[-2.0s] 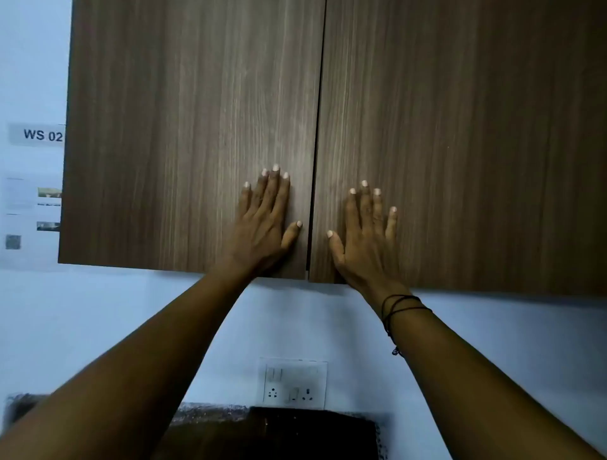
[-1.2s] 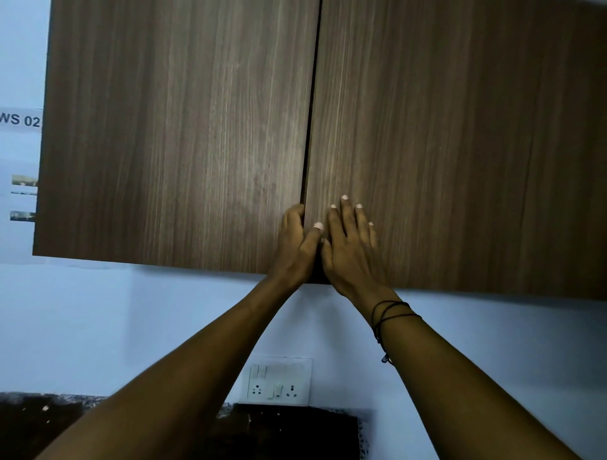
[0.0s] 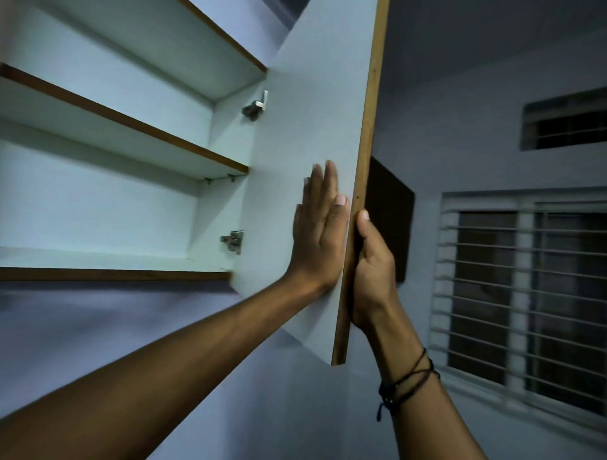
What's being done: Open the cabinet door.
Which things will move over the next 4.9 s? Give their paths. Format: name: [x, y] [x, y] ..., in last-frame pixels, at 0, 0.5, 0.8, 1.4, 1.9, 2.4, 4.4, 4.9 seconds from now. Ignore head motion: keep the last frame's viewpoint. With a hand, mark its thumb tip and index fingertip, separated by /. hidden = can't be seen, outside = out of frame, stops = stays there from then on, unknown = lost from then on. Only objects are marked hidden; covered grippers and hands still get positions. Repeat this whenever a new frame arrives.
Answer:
wooden cabinet door with white inner face: [308, 171] [345, 182] [349, 187] [360, 173] [360, 173] [360, 173] hidden hidden
left hand: [340, 198]/[328, 162] [412, 241]/[398, 205] [415, 246]/[402, 212] [284, 210]/[279, 174] [10, 173]/[6, 121] outside unknown
right hand: [360, 214]/[333, 199] [427, 243]/[406, 238] [432, 249]/[414, 245] [293, 209]/[305, 181] [17, 179]/[56, 155] outside unknown

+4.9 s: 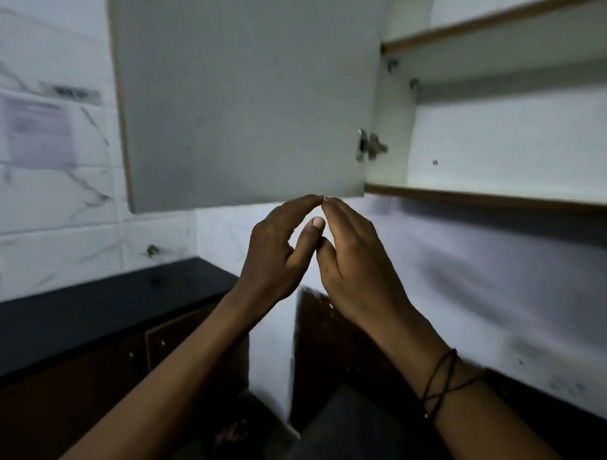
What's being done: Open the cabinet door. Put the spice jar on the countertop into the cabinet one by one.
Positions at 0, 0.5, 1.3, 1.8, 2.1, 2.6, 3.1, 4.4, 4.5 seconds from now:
grey-lidded garam masala jar: hidden outside outside outside outside [430, 387] [471, 232] [427, 150] [425, 153]
left hand: [315, 215]/[320, 196] [377, 445]/[384, 425] outside outside outside [407, 363]/[426, 377] [440, 217]/[470, 216] [408, 153]/[412, 151] [407, 156]/[409, 155]
right hand: [324, 237]/[321, 204] [377, 455]/[383, 426] outside outside outside [447, 376]/[450, 361] [488, 210]/[493, 205] [435, 163]/[436, 156] [422, 167]/[426, 161]

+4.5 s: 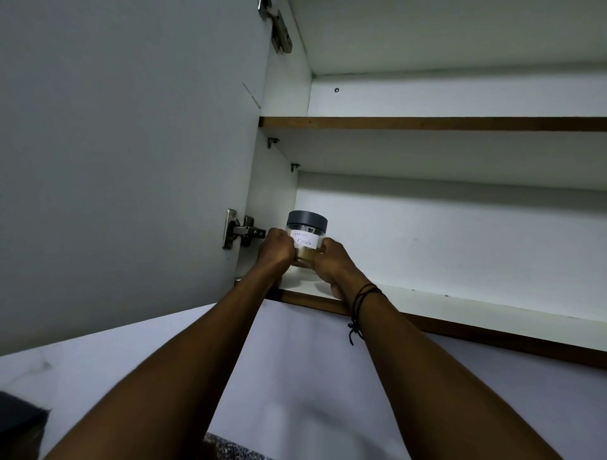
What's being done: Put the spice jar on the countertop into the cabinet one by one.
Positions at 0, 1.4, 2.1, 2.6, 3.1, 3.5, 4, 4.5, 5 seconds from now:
grey-lidded garam masala jar: [305, 239] [290, 251] stops
steel-lidded red chilli powder jar: hidden hidden hidden hidden hidden hidden outside outside [419, 289]
left hand: [286, 238]/[288, 237] outside outside outside outside outside outside [408, 379]/[404, 380] [392, 242]/[380, 251]
right hand: [303, 255]/[306, 246] outside unknown

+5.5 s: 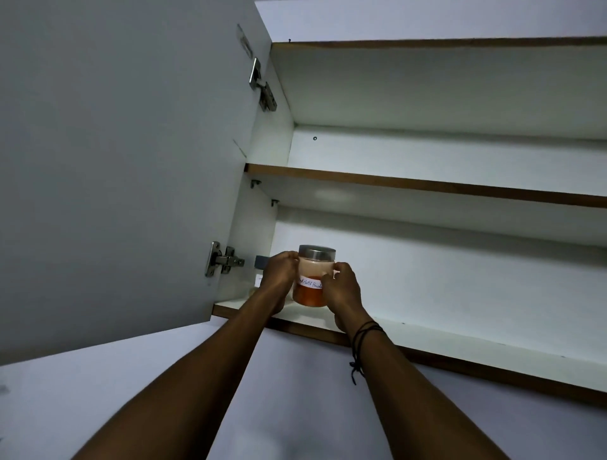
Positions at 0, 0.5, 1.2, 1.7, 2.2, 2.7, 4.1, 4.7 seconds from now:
steel-lidded red chilli powder jar: [313, 276] [304, 285] stops
grey-lidded black pepper jar: outside outside outside outside outside outside [396, 456] [370, 292]
left hand: [294, 264]/[304, 258] [294, 278]/[296, 274] [315, 310]/[327, 307] outside outside outside [360, 411]/[372, 429] [340, 279]/[351, 282]
right hand: [327, 275]/[330, 266] [301, 290]/[296, 280] [329, 323]/[329, 307] outside outside outside outside/[409, 417] [394, 289]/[398, 282]

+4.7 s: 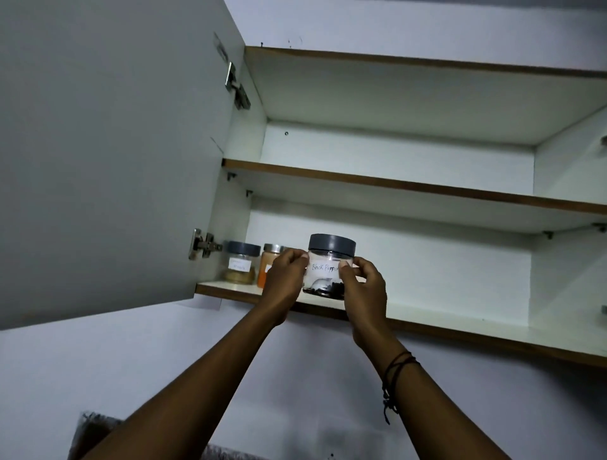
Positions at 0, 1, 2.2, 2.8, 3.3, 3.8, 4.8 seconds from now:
grey-lidded black pepper jar: [328, 267] [305, 272] hidden hidden hidden hidden [310, 271]
steel-lidded cloves jar: hidden hidden hidden outside outside outside [385, 297]
left hand: [304, 256]/[313, 259] [293, 273]/[297, 276] outside outside outside outside [365, 277]/[365, 282]
right hand: [345, 263]/[350, 258] [320, 287]/[308, 279] outside outside outside outside [407, 284]/[404, 291]

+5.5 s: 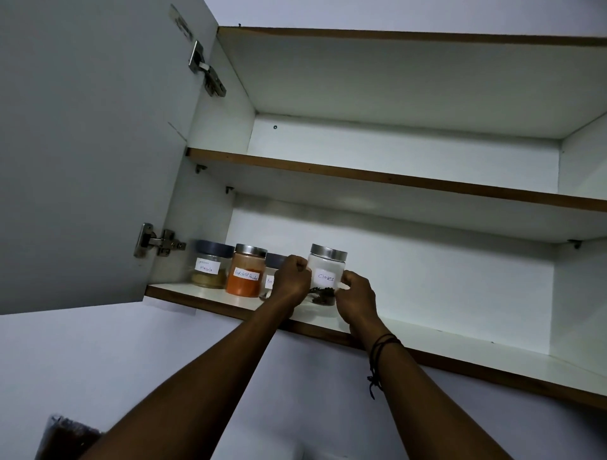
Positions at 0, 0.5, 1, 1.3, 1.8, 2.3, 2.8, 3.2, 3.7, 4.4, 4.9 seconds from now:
steel-lidded cloves jar: [323, 275] [320, 286] stops
steel-lidded cinnamon jar: hidden hidden hidden hidden hidden hidden hidden hidden outside [412, 430] [393, 292]
left hand: [306, 267]/[307, 264] [310, 285]/[310, 280] [332, 301]/[335, 296] [371, 416]/[384, 411] outside outside outside outside outside [372, 384]/[379, 377] [368, 264]/[369, 261]
right hand: [339, 293]/[332, 276] [337, 304]/[331, 301] [354, 317]/[351, 299] [378, 422]/[377, 397] outside unknown

